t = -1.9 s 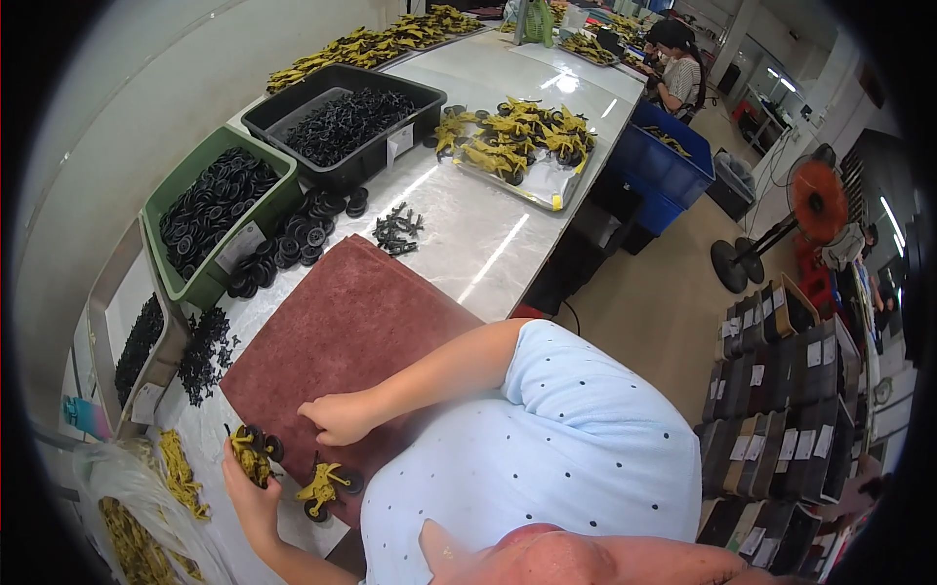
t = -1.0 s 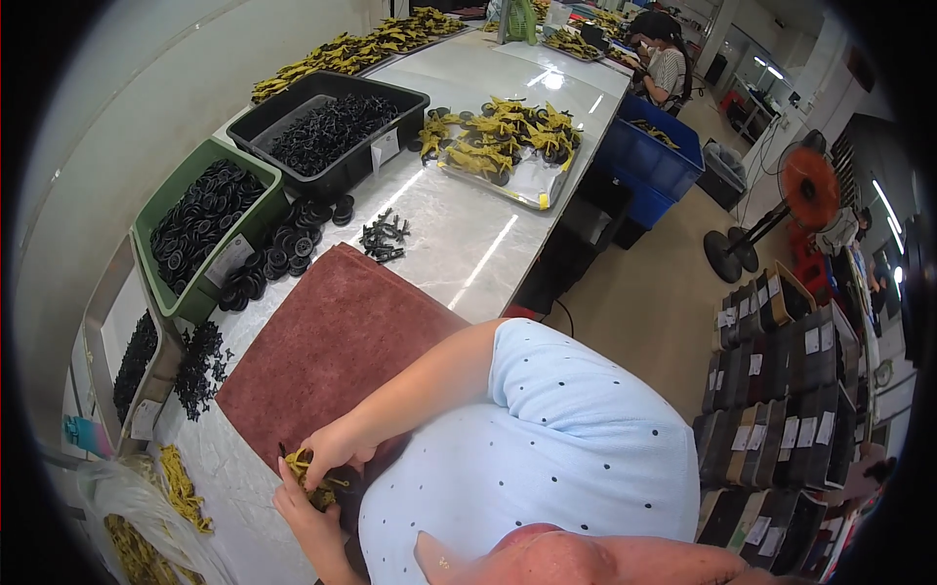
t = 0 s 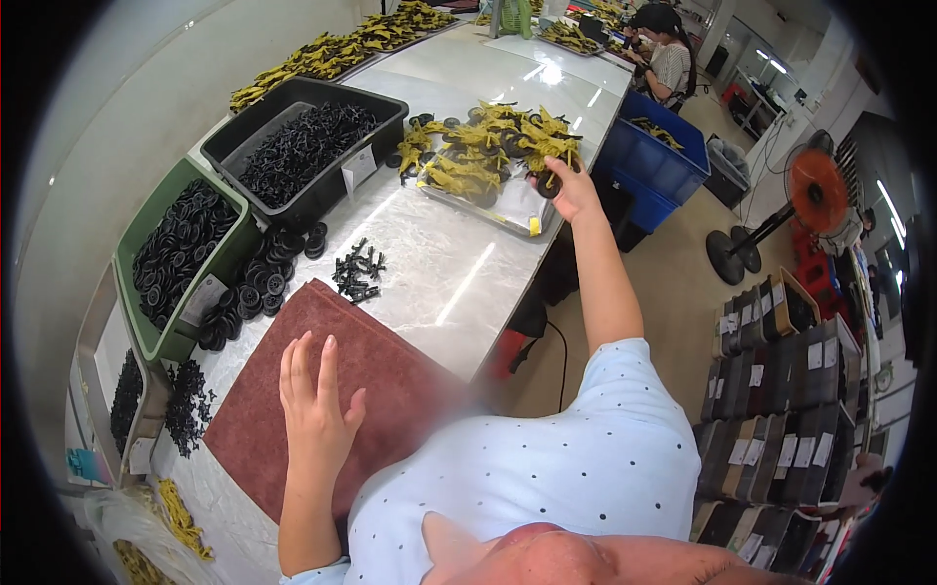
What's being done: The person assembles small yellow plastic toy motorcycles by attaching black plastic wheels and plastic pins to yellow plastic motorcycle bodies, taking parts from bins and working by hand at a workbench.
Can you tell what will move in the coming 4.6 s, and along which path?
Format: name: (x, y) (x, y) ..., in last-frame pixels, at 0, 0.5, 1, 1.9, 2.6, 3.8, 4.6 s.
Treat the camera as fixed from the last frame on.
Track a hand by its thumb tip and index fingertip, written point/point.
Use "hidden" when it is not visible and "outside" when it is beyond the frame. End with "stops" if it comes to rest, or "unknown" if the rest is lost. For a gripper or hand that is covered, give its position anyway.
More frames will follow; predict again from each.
yellow toy motorcycle with black wheels: (553, 158) (544, 158) (548, 166) (537, 161) stops
left hand: (352, 394)/(330, 339) (336, 410)/(330, 370) (336, 415)/(335, 379) (334, 425)/(333, 398) (330, 427)/(329, 402) (324, 521)/(296, 504) (256, 564)/(228, 557)
right hand: (544, 161)/(550, 149) (541, 164)/(550, 156) (552, 168)/(566, 161) (549, 164)/(561, 155) (559, 178)/(560, 172) (628, 542)/(553, 502) outside

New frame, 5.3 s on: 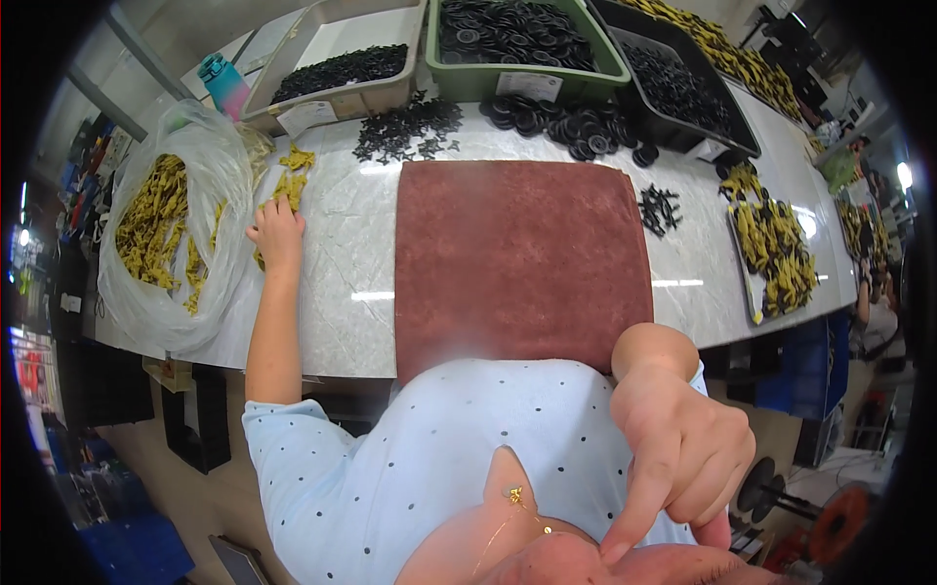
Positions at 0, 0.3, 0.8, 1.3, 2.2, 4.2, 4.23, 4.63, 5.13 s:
yellow plastic motorcycle body: (291, 187) (291, 187) (309, 193) (401, 205) (410, 219) (412, 196) (414, 195) (433, 191) (433, 191)
yellow plastic motorcycle body: hidden hidden hidden hidden hidden hidden hidden (430, 225) (444, 251)
small cluster of yellow motorcycle bodies: (278, 227) (315, 233) (325, 245) stops
left hand: (294, 218)/(281, 196) (305, 249)/(299, 229) (318, 216)/(297, 183) (419, 240)/(404, 181) (428, 241)/(411, 189) (390, 204)/(374, 156) (393, 206)/(375, 157) (445, 241)/(430, 182) (427, 268)/(423, 222)
right hand: (723, 535)/(677, 475) (713, 380)/(669, 356) (436, 225)/(446, 230) (408, 227)/(410, 184) (426, 223)/(417, 226) (446, 193)/(430, 204) (449, 190)/(430, 202) (441, 199)/(432, 207) (455, 249)/(438, 244)

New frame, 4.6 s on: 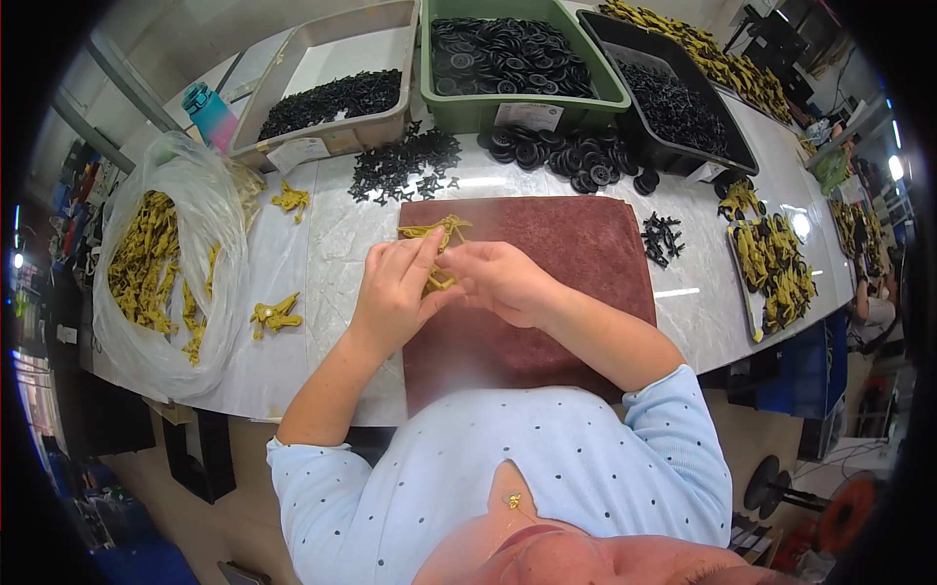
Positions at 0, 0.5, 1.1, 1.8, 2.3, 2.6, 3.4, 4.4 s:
yellow plastic motorcycle body: (433, 233) (433, 233) (433, 233) (433, 233) (433, 233) (433, 233) (433, 233) (465, 232)
yellow plastic motorcycle body: (439, 278) (457, 308) (534, 221) (537, 220) (537, 220) (537, 220) (537, 220) (522, 233)
yellow plastic motorcycle body: (275, 314) (275, 314) (275, 314) (352, 274) (464, 281) (470, 310) (609, 217) (606, 234)
small cluster of yellow motorcycle bodies: (327, 292) (327, 292) (381, 315) (378, 318) (378, 318) (378, 318) (371, 309) (348, 302)
left hand: (455, 292)/(437, 232) (440, 328)/(433, 278) (385, 294)/(368, 264) (359, 280)/(348, 249) (487, 313)/(472, 250) (491, 342)/(477, 275) (384, 305)/(344, 274) (452, 239)/(452, 221)
right hand: (450, 250)/(439, 256) (467, 305)/(448, 296) (557, 233)/(560, 203) (459, 290)/(442, 289) (469, 299)/(464, 300) (479, 330)/(477, 328) (634, 224)/(627, 230) (547, 240)/(520, 219)

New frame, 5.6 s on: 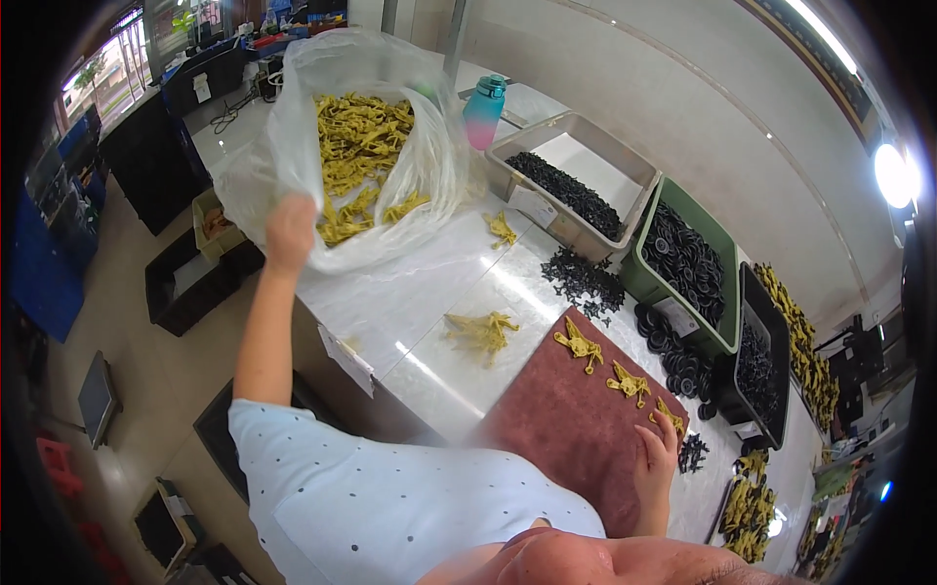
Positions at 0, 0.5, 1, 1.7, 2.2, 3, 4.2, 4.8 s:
clear plastic bag of yellow bodies: (366, 154) (355, 171) (365, 177) (331, 202) (331, 195) (359, 167) (367, 177) (365, 160)
left hand: (307, 212)/(312, 206) (280, 178)/(255, 161) (314, 136)/(315, 132) (351, 265)/(314, 247) (336, 260)/(298, 250) (246, 120)/(250, 125) (276, 185)/(266, 179) (364, 242)/(329, 207)
right hand: (643, 447)/(640, 430) (616, 435)/(609, 421) (493, 318)/(489, 281) (388, 243)/(388, 215) (383, 213)/(377, 195) (434, 172)/(426, 155) (447, 170)/(479, 153) (396, 46)/(391, 44)

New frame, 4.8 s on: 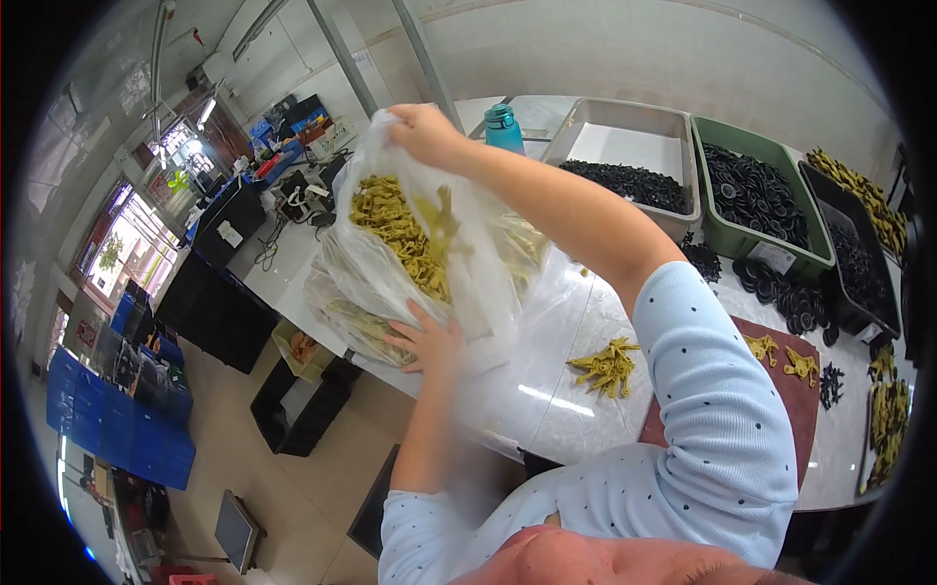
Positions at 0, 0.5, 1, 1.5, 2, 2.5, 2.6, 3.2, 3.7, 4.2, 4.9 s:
clear plastic bag of yellow bodies: (422, 249) (439, 255) (452, 278) (454, 270) (439, 273) (430, 260) (414, 269) (433, 270) (402, 259) (403, 280) (409, 273)
yellow plastic motorcycle body: hidden (535, 437) (548, 401) (465, 268) hidden hidden hidden hidden hidden hidden hidden
left hand: (458, 322)/(409, 304) (454, 322)/(413, 312) (561, 431)/(548, 388) (463, 290)/(455, 254) (527, 361)/(501, 312) (494, 328)/(490, 324) (482, 326)/(480, 323) (504, 370)/(483, 329) (448, 321)/(446, 319) (441, 349)/(419, 333) (479, 362)/(473, 342)
right hand: (391, 131)/(385, 131) (493, 171)/(498, 160) (498, 169)/(497, 163) (549, 216)/(553, 211) (517, 236)/(531, 223) (453, 156)/(448, 170) (432, 184)/(450, 190) (522, 198)/(522, 200) (456, 220)/(466, 220) (514, 263)/(515, 237) (465, 245)/(487, 216)

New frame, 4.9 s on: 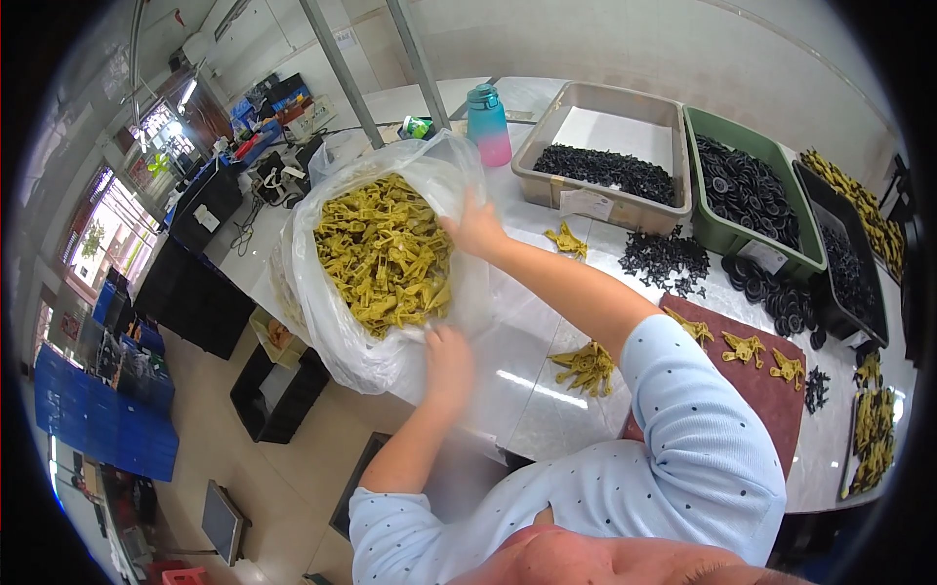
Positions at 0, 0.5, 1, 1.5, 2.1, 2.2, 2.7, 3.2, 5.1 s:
handful of yellow motorcycle bodies: hidden hidden hidden hidden hidden hidden hidden (407, 288) (486, 300)
left hand: (455, 352)/(450, 331) (467, 371)/(460, 336) (468, 371)/(464, 335) (472, 368)/(439, 345) (436, 355)/(408, 335) (431, 362)/(411, 349) (444, 294)/(411, 272) (442, 306)/(409, 260) (481, 311)/(467, 277)
right hand: (443, 229)/(466, 199) (457, 220)/(473, 207) (492, 204)/(494, 204) (467, 272)/(462, 268) (456, 274)/(437, 262) (473, 304)/(453, 294) (459, 336)/(455, 305) (602, 371)/(572, 340) (744, 435)/(741, 423)

